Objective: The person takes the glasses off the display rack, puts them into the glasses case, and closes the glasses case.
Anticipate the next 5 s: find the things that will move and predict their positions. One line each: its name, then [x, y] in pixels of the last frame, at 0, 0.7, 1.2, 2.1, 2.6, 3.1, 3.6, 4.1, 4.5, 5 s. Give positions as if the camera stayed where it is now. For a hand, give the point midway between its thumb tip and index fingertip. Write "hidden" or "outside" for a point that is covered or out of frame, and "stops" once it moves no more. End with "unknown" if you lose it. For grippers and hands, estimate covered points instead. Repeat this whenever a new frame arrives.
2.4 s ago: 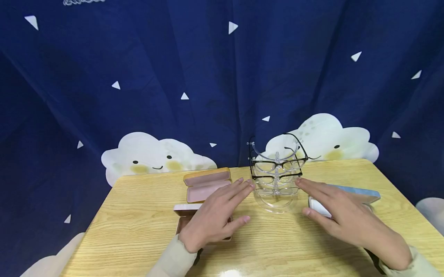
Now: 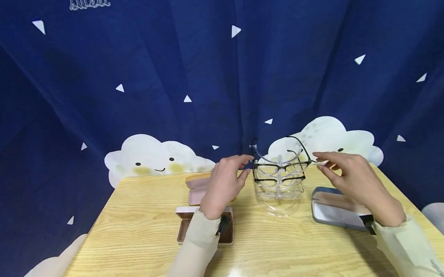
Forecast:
black-framed glasses: [281, 167] [281, 167] [282, 167] [284, 165] [283, 167] [281, 170] [280, 173] [278, 177] [277, 180] [277, 183]
right hand: [317, 162] [311, 162] [311, 161] [314, 161] [315, 162] [316, 164] [315, 169] [315, 174] [315, 178] [318, 187]

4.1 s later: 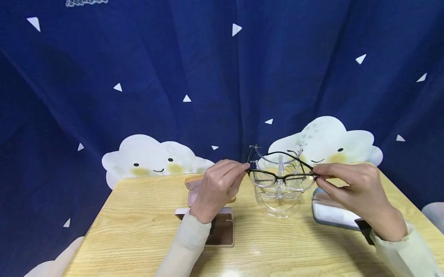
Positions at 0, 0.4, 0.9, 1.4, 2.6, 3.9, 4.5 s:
black-framed glasses: [280, 178] [280, 180] [279, 184] [279, 187] [282, 185] [274, 183] [261, 197]
left hand: [250, 167] [248, 169] [249, 171] [247, 171] [250, 174] [244, 182] [234, 195]
right hand: [318, 175] [318, 179] [321, 188] [322, 192] [323, 187] [310, 181] [295, 194]

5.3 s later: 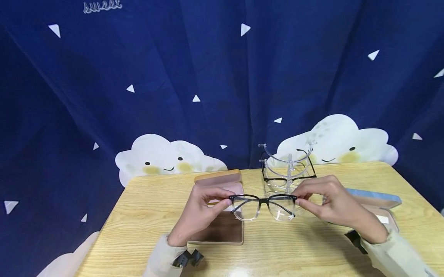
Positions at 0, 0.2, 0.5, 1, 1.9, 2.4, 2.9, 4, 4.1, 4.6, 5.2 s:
black-framed glasses: [264, 202] [258, 206] [246, 215] [231, 220] [213, 225] [212, 225] [212, 226] [212, 229] stops
left hand: [235, 200] [231, 203] [222, 213] [211, 218] [198, 221] [195, 220] [195, 222] [189, 204] [190, 203] [193, 206] [194, 214]
right hand: [296, 201] [291, 205] [280, 211] [264, 216] [247, 222] [246, 224] [246, 222] [238, 207] [236, 208] [237, 211] [237, 213]

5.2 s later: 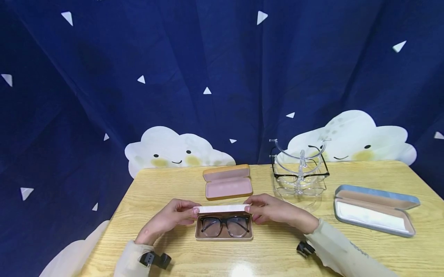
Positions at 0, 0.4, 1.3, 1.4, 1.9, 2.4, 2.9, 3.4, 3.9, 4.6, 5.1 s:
left hand: [202, 208] [201, 213] [203, 218] [203, 219] [206, 228] [208, 212] [217, 195] [233, 186] [249, 176] [270, 168] [274, 171]
right hand: [246, 208] [246, 210] [247, 218] [247, 219] [250, 226] [252, 218] [263, 210] [281, 201] [302, 185] [323, 170] [333, 169]

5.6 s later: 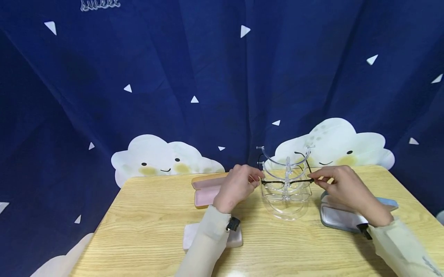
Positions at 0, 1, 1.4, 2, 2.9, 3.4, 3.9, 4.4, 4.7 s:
black half-rim glasses: [287, 182] [288, 183] [288, 180] [290, 182] [287, 184] [282, 188] [275, 191] stops
left hand: [262, 179] [264, 180] [264, 178] [263, 179] [257, 180] [252, 183] [247, 185] stops
right hand: [314, 179] [314, 178] [317, 176] [323, 179] [324, 185] [321, 188] [312, 192] stops

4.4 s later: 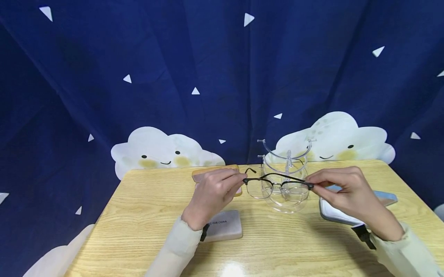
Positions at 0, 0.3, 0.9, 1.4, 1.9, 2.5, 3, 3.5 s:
black half-rim glasses: [277, 185] [277, 185] [277, 188] [277, 188] [276, 184] [272, 181] [269, 183] [265, 182]
right hand: [311, 184] [311, 185] [313, 193] [313, 193] [309, 186] [303, 179] [298, 183] [294, 185]

